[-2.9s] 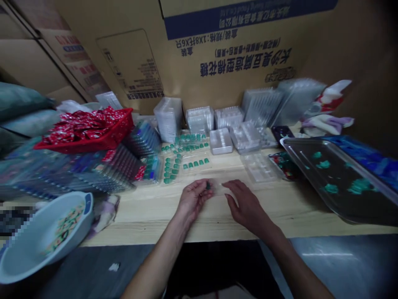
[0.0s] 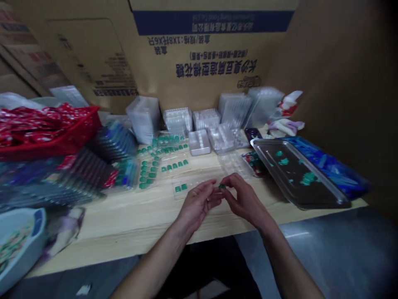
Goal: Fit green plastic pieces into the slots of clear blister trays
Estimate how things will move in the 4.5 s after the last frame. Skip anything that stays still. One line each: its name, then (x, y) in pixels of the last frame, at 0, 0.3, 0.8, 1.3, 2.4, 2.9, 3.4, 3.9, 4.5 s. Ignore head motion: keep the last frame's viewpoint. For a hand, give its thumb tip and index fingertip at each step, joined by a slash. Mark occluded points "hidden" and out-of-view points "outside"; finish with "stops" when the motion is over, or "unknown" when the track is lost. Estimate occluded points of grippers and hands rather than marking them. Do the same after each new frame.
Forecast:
small green plastic piece: (222, 187) (204, 200) hidden hidden (178, 188) stops
small green plastic piece: hidden hidden hidden hidden (211, 181) (196, 183) hidden hidden hidden
left hand: (213, 187)/(215, 183) (204, 200)/(207, 190) (184, 183)/(189, 180) (187, 186)/(193, 185) (209, 183)/(210, 177) (194, 184)/(194, 180) (183, 175)/(183, 171) (188, 187)/(193, 185) (188, 187)/(192, 187)
right hand: (228, 188)/(226, 187) (206, 199)/(207, 202) (204, 203)/(197, 196) (207, 198)/(199, 192) (215, 188)/(208, 174) (210, 196)/(196, 185) (214, 193)/(203, 184) (208, 201)/(200, 190) (200, 206)/(190, 195)

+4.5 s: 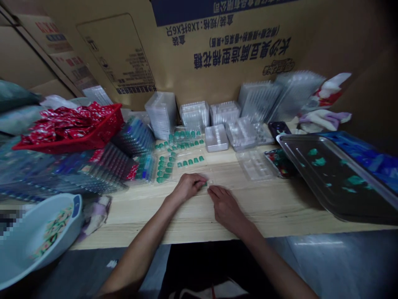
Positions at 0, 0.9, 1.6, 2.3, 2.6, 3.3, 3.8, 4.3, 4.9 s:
small green plastic piece: hidden hidden (233, 187) hidden hidden (206, 180) stops
left hand: (205, 183)/(208, 183) (202, 182)/(204, 175) (239, 184)/(239, 179) (200, 177)/(203, 174) (206, 182)/(212, 184) (198, 168)/(196, 164) (258, 173)/(252, 157) (313, 185)/(334, 183) (330, 153)/(333, 150)
right hand: (217, 203)/(206, 192) (339, 169)/(331, 157) (240, 193)/(229, 187) (223, 204)/(214, 195) (223, 204)/(214, 195) (222, 200)/(212, 196) (258, 174)/(251, 172) (328, 161)/(317, 152) (331, 155)/(327, 147)

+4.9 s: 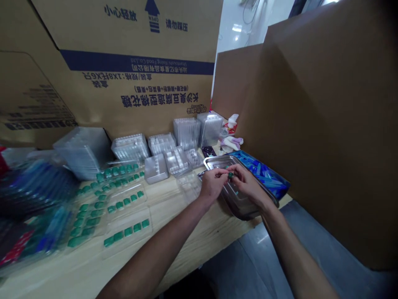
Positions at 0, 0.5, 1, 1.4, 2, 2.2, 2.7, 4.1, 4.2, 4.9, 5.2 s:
clump of green plastic bits: (231, 175) (230, 173) (231, 178) (230, 186) (231, 178) (231, 175) (232, 168) (225, 171) (225, 170) (239, 181) hidden
left hand: (228, 176)/(230, 173) (230, 175)/(232, 173) (228, 180)/(232, 177) (228, 188)/(233, 186) (224, 179)/(230, 176) (231, 183)/(235, 184) (235, 169)/(234, 167) (225, 172)/(228, 170) (226, 173)/(229, 170) (224, 170)/(222, 168) (229, 182)/(233, 177)
right hand: (228, 177)/(227, 171) (230, 174)/(230, 172) (234, 182)/(228, 182) (233, 188)/(230, 192) (229, 174)/(224, 168) (231, 167)/(228, 166) (233, 168)/(231, 165) (225, 169)/(227, 173) (226, 169)/(228, 173) (243, 176)/(237, 171) (242, 183)/(236, 179)

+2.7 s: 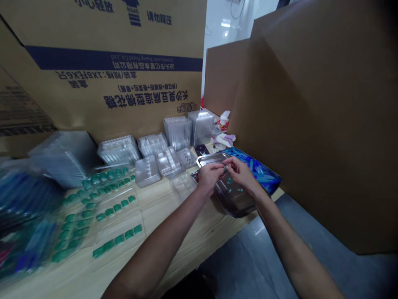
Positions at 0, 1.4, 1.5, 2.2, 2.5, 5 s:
clump of green plastic bits: (225, 166) (215, 171) (214, 170) (232, 179) hidden hidden
left hand: (226, 168)/(225, 166) (217, 172)/(220, 169) (218, 172)/(220, 169) (215, 170)/(214, 167) (222, 181)/(225, 175) outside
right hand: (225, 167)/(223, 163) (216, 169)/(219, 172) (217, 169)/(219, 172) (236, 173)/(229, 169) (235, 180)/(229, 177) unknown

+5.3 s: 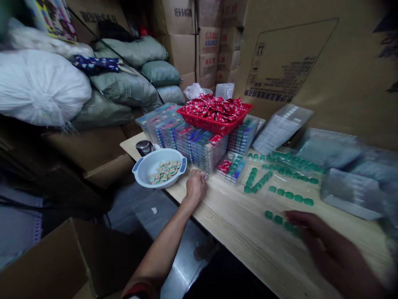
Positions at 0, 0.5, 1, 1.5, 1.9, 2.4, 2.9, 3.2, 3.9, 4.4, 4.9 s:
clear blister tray for green pieces: (289, 219) (289, 219) (289, 219) (289, 219) (289, 219) (289, 219) (289, 219) (297, 219) (272, 171) (283, 180) (284, 183)
purple and white cloth: (198, 174) (241, 201) (239, 195) (234, 198) (232, 212) (238, 230) (211, 173) (204, 177) stops
thin stack of clear blister trays: outside outside outside outside outside outside outside outside outside (392, 271) outside
left hand: (203, 174)/(205, 177) (256, 209)/(262, 212) (237, 175)/(242, 181) (239, 187)/(247, 190) (269, 202)/(251, 222) (268, 233)/(253, 244) (243, 191)/(238, 186) (284, 215)/(271, 201) (269, 167)/(265, 162) (289, 195)/(291, 194) (353, 230)/(349, 232)
right hand: (296, 227)/(287, 219) (269, 200)/(255, 207) (240, 233)/(245, 192) (243, 224)/(246, 198) (242, 248)/(237, 227) outside/(278, 280) (352, 264)/(340, 238) (323, 238)/(329, 220) outside (375, 284)/outside outside

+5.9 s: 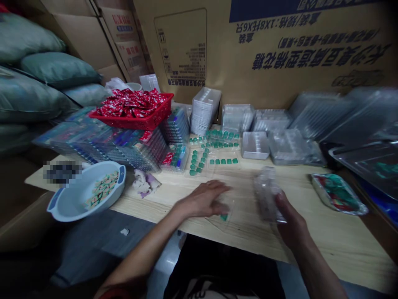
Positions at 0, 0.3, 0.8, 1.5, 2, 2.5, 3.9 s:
clear blister tray for green pieces: (216, 208) (212, 209) (205, 162) (202, 158) stops
thin stack of clear blister trays: (269, 195) (268, 196) (268, 193) (259, 194) (289, 197) (272, 205) (295, 206)
empty clear blister tray: hidden hidden hidden hidden (260, 197) hidden (225, 198)
left hand: (229, 215)/(235, 191) (199, 226)/(217, 194) (208, 180)/(198, 149) (263, 189)/(256, 188) (251, 188)/(245, 197) (273, 196)/(265, 191) (252, 237)/(250, 206)
right hand: (276, 194)/(267, 183) (276, 193)/(266, 183) (279, 192)/(265, 184) (264, 196)/(258, 178) (294, 193)/(289, 178) (270, 210)/(271, 183) (284, 208)/(288, 193)

